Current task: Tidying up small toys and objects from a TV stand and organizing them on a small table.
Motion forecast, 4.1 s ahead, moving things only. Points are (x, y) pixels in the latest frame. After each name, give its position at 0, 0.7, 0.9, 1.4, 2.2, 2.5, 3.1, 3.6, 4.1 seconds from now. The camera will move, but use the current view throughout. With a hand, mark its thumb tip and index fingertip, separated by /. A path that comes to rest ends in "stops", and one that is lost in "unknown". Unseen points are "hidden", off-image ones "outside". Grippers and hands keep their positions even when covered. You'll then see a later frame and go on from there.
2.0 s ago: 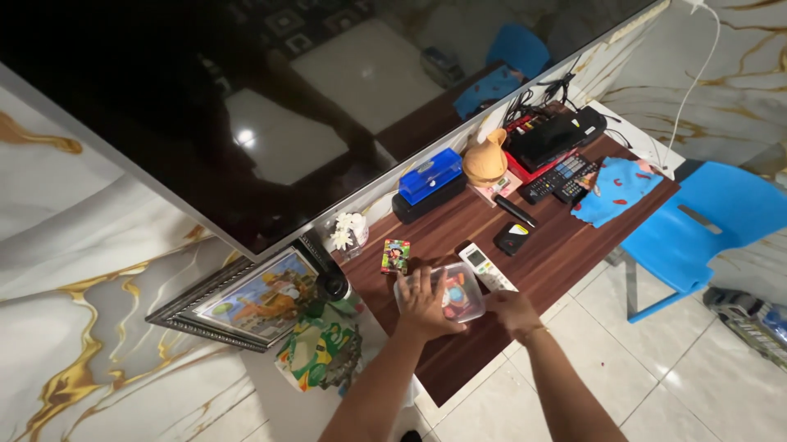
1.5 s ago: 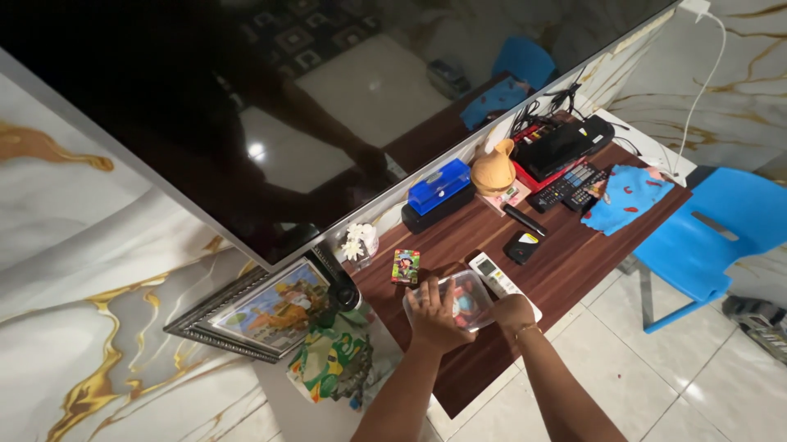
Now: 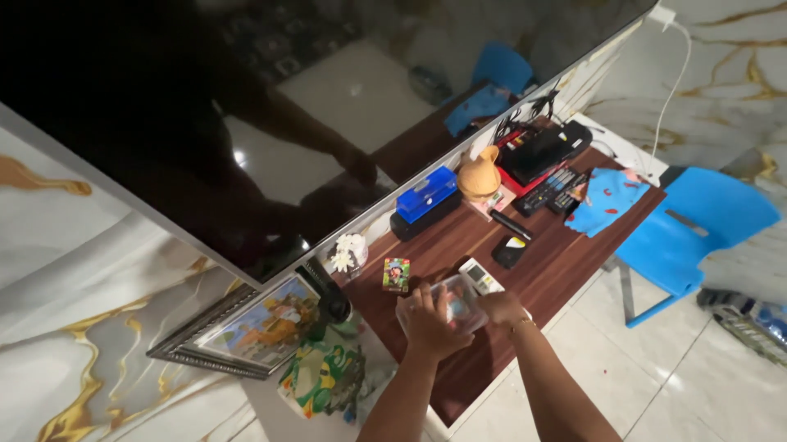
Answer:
clear plastic container of small toys: (445, 309) (445, 309) (443, 311) (446, 317) (418, 314) (375, 311) (370, 298) (476, 342) (559, 393)
green cartoon picture card: (396, 275) (396, 275) (396, 275) (405, 275) (435, 285) (424, 275) (395, 317) (481, 372) outside
white remote control: (487, 282) (487, 282) (487, 282) (487, 282) (487, 282) (487, 282) (487, 282) (487, 282) (460, 295)
left hand: (469, 337)/(441, 284) (473, 339)/(439, 285) (479, 332)/(443, 281) (403, 275)/(407, 244) (428, 296)/(415, 281) (414, 332)/(384, 291) (333, 300)/(334, 305) (443, 320)/(440, 321) (496, 322)/(472, 285)
right hand: (477, 300)/(479, 307) (476, 280)/(488, 264) (445, 300)/(453, 267) (448, 305)/(457, 269) (464, 274)/(460, 272) (462, 278)/(464, 266) (441, 294)/(430, 296) (508, 324)/(504, 337) (623, 403)/(596, 412)

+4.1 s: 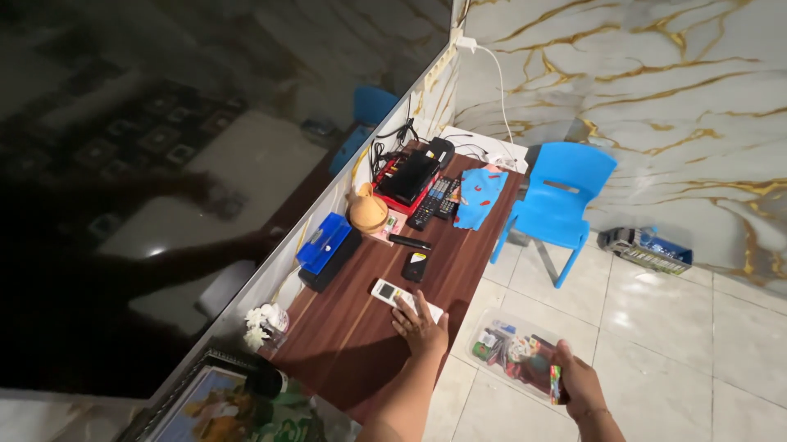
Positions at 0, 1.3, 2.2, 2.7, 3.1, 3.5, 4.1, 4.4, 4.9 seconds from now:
clear plastic container of small toys: (516, 356) (484, 339) (511, 331) (508, 319) (491, 327) (493, 324) (500, 323) stops
green cartoon picture card: (556, 383) (525, 365) (553, 363) (553, 355) (536, 366) (538, 359) stops
white remote control: (405, 301) (380, 377) stops
small black case with yellow and white label: (414, 266) (318, 269) (282, 367) stops
slim black stick-shaped object: (409, 242) (409, 242) (409, 242) (409, 242) (420, 321) (397, 311) (390, 290) stops
left hand: (446, 316)/(416, 291) (331, 276)/(309, 267) (444, 309)/(452, 309) (436, 289)/(438, 289) (424, 303)/(415, 318) (400, 296)/(409, 297) (395, 287)/(397, 284) (396, 288)/(394, 286) (394, 295)/(394, 294)
right hand: (563, 343)/(548, 359) (529, 323)/(517, 337) (561, 323)/(545, 337) (557, 315)/(543, 332) (542, 326)/(524, 337) (543, 319)/(522, 329) (550, 320)/(534, 333) (552, 319)/(538, 334) (548, 317)/(531, 329)

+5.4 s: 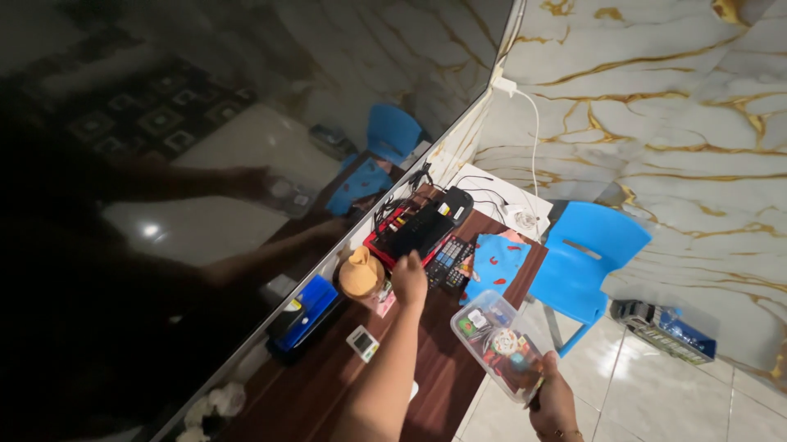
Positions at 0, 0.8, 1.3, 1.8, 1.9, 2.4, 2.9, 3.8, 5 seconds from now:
clear plastic container of small toys: (499, 345) (469, 308) (482, 307) (561, 331) (586, 343) outside outside outside outside
green cartoon picture card: (532, 392) (519, 369) (510, 354) (586, 399) (620, 414) outside outside outside hidden
left hand: (413, 251)/(415, 264) (447, 205)/(426, 189) (440, 205)/(430, 189) (547, 319)/(550, 306) (567, 333)/(570, 321) outside outside outside outside
right hand: (554, 356)/(526, 357) (519, 317)/(497, 324) (534, 322)/(513, 331) (626, 359)/(590, 357) (672, 385)/(626, 374) outside outside outside unknown

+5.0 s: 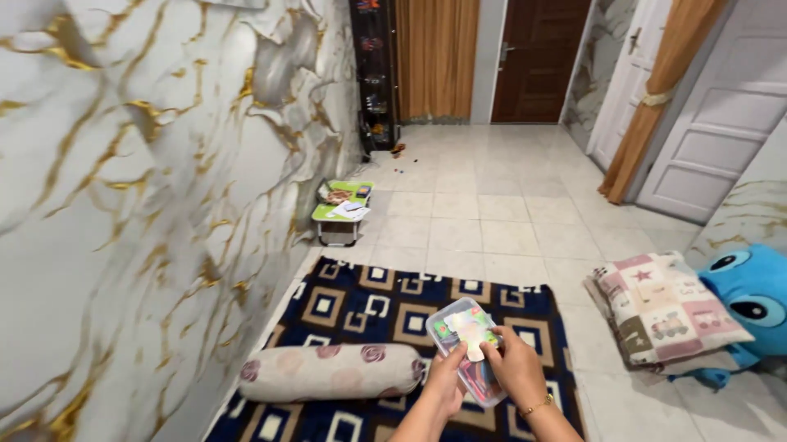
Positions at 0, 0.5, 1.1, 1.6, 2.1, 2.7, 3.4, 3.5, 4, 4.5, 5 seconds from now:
clear plastic container of small toys: (470, 352) (471, 252) (444, 173) (428, 152) (396, 129) (371, 119) (360, 103) (359, 104) (354, 104) (353, 100) (353, 123)
green cartoon picture card: (472, 333) (465, 235) (431, 169) (421, 144) (386, 124) (364, 115) (353, 103) (352, 102) (348, 101) (348, 96) (346, 122)
left hand: (463, 343)/(468, 334) (465, 241)/(469, 240) (439, 172)/(441, 167) (421, 141)/(428, 142) (389, 129)/(392, 130) (364, 118)/(368, 119) (353, 103)/(355, 105) (352, 102)/(353, 105) (345, 102)/(346, 105) (349, 97)/(347, 100) (353, 122)/(351, 127)
right hand: (484, 344)/(494, 331) (478, 234)/(484, 228) (435, 180)/(429, 167) (425, 150)/(425, 138) (390, 125)/(384, 118) (370, 111)/(366, 104) (361, 93)/(355, 89) (357, 97)/(353, 92) (352, 97)/(350, 103) (359, 100)/(355, 103) (358, 106)/(357, 114)

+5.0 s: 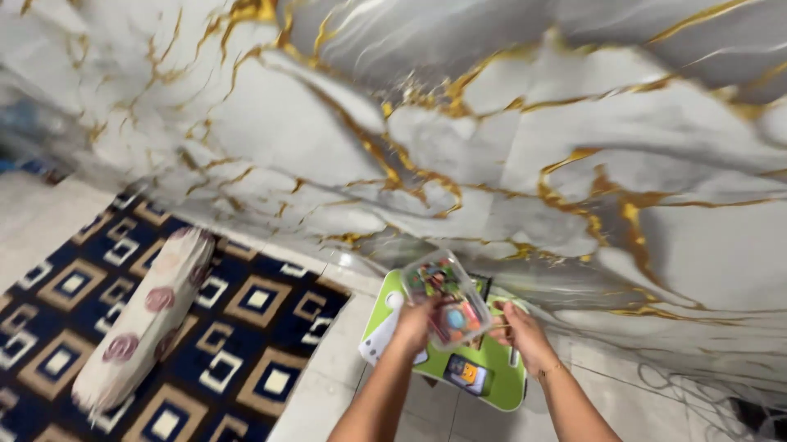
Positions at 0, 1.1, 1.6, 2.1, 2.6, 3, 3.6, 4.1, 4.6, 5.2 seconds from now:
clear plastic container of small toys: (445, 298) (378, 353) (374, 362) (376, 365) (384, 366) (415, 379) (420, 366) (409, 335) (373, 342) (425, 350)
green cartoon picture card: (438, 280) (366, 342) (367, 351) (366, 354) (373, 355) (400, 360) (428, 347) (470, 357) (411, 364) (489, 350)
flat lavender rectangular case: hidden (427, 343) (404, 352) (404, 352) (404, 352) hidden hidden hidden (418, 338) (481, 336)
pink cartoon picture card: hidden hidden (421, 356) (422, 355) (423, 362) (413, 345) (436, 333) (479, 344) (414, 357) (493, 335)
left hand: (437, 296)/(437, 295) (364, 347)/(368, 346) (364, 354)/(368, 351) (363, 356)/(373, 355) (372, 356)/(381, 356) (403, 361)/(405, 360) (408, 351)/(409, 357) (384, 327)/(406, 332) (353, 343)/(363, 346) (429, 360)/(427, 375)
right hand: (505, 308)/(490, 308) (411, 367)/(443, 344) (401, 385)/(411, 344) (428, 360)/(442, 339) (427, 373)/(426, 349) (419, 341)/(422, 340) (434, 335)/(439, 329) (477, 344)/(481, 347) (420, 363)/(424, 354) (496, 343)/(506, 335)

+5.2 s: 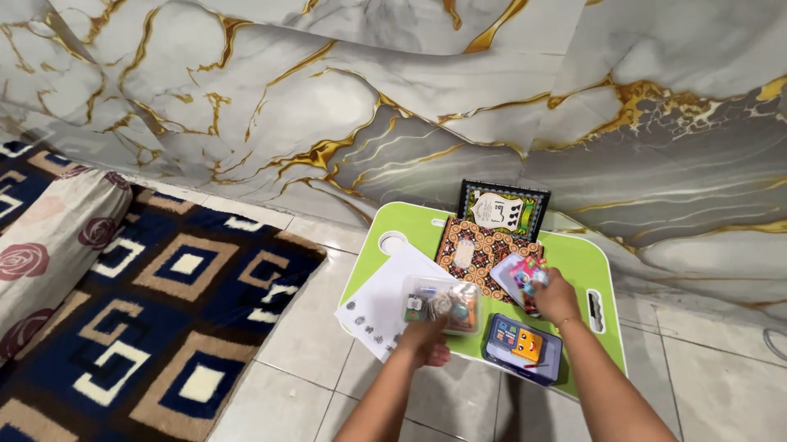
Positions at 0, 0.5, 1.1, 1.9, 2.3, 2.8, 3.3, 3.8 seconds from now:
green cartoon picture card: (529, 290) (497, 304) (472, 296) (506, 279) stops
flat lavender rectangular case: (514, 276) (538, 282) stops
pink cartoon picture card: (530, 273) (500, 280) (475, 276) (521, 267) stops
left hand: (448, 316)/(446, 338) (456, 334)/(429, 276) (463, 330)/(426, 274) (465, 323)/(421, 274) stops
right hand: (533, 284)/(544, 275) (501, 285)/(499, 285) (474, 282)/(477, 294) (462, 295)/(478, 298) (460, 302)/(471, 293) (462, 305)/(477, 305) (461, 301)/(474, 300) (463, 297)/(456, 291)

